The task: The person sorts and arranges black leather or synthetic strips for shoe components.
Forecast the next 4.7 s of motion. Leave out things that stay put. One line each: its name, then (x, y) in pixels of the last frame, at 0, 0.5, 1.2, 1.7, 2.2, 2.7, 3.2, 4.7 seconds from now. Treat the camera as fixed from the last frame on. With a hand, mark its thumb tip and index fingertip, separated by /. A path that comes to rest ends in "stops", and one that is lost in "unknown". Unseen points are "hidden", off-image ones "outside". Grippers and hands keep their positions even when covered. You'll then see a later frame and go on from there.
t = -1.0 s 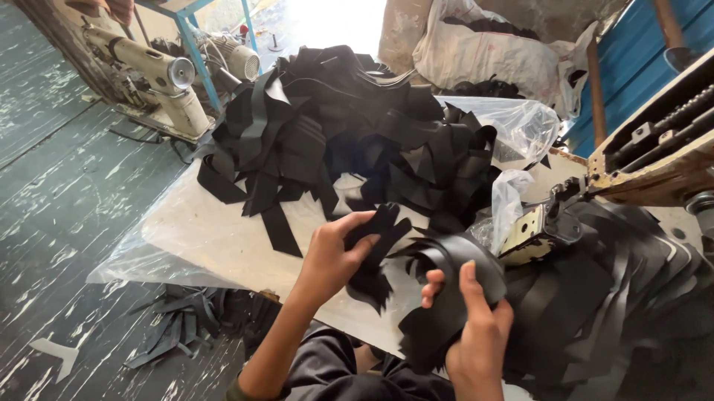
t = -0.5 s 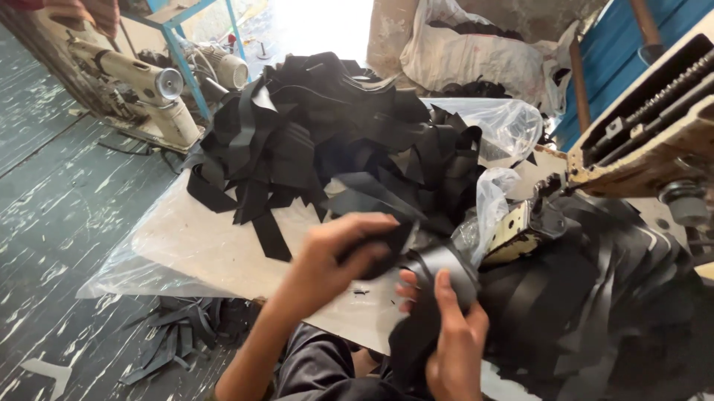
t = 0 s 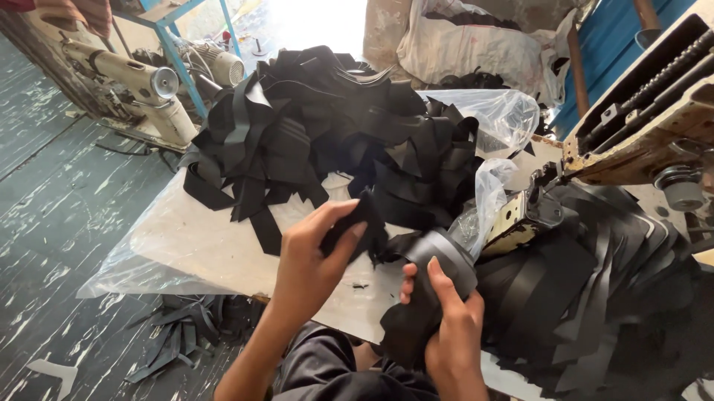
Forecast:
bundle of black leather strips: (430, 287) (457, 274) (444, 282) (461, 278) (446, 280) (452, 275) (479, 270) (444, 261)
black leather strip: (359, 228) (460, 268) hidden hidden hidden hidden hidden hidden
black leather strip: (266, 228) (266, 228) (340, 243) (380, 293) (377, 216) (426, 244) hidden hidden
black leather strip: hidden hidden hidden hidden hidden hidden (318, 184) (425, 237)
left hand: (360, 227)/(358, 205) (429, 330)/(453, 294) (349, 235)/(370, 216) (371, 299)/(384, 258) (389, 286)/(369, 179) (427, 306)/(407, 215) (326, 185)/(311, 170) (435, 296)/(437, 264)
right hand: (435, 263)/(422, 260) (493, 267)/(463, 260) (445, 275)/(434, 263) (472, 257)/(466, 247) (442, 277)/(431, 262) (433, 282)/(428, 263) (529, 262)/(496, 255) (461, 267)/(439, 258)

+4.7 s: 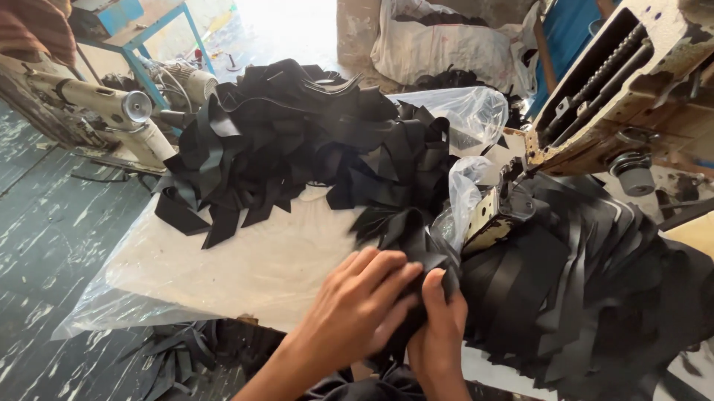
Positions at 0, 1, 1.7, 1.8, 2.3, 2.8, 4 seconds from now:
bundle of black leather strips: (422, 267) (408, 289) (412, 284) (415, 282) (442, 289) (411, 282) (422, 288)
black leather strip: (402, 245) (368, 286) (392, 274) (392, 272) (281, 261) (402, 277) hidden
left hand: (413, 304)/(412, 272) (347, 267)/(345, 241) (377, 302)/(384, 248) (378, 301)/(375, 235) (291, 281)/(290, 275) (384, 325)/(393, 274) (390, 342)/(388, 259)
right hand: (440, 272)/(420, 264) (418, 287)/(404, 258) (399, 299)/(410, 259) (395, 298)/(410, 256) (434, 271)/(432, 259) (415, 289)/(404, 274) (397, 294)/(413, 265)

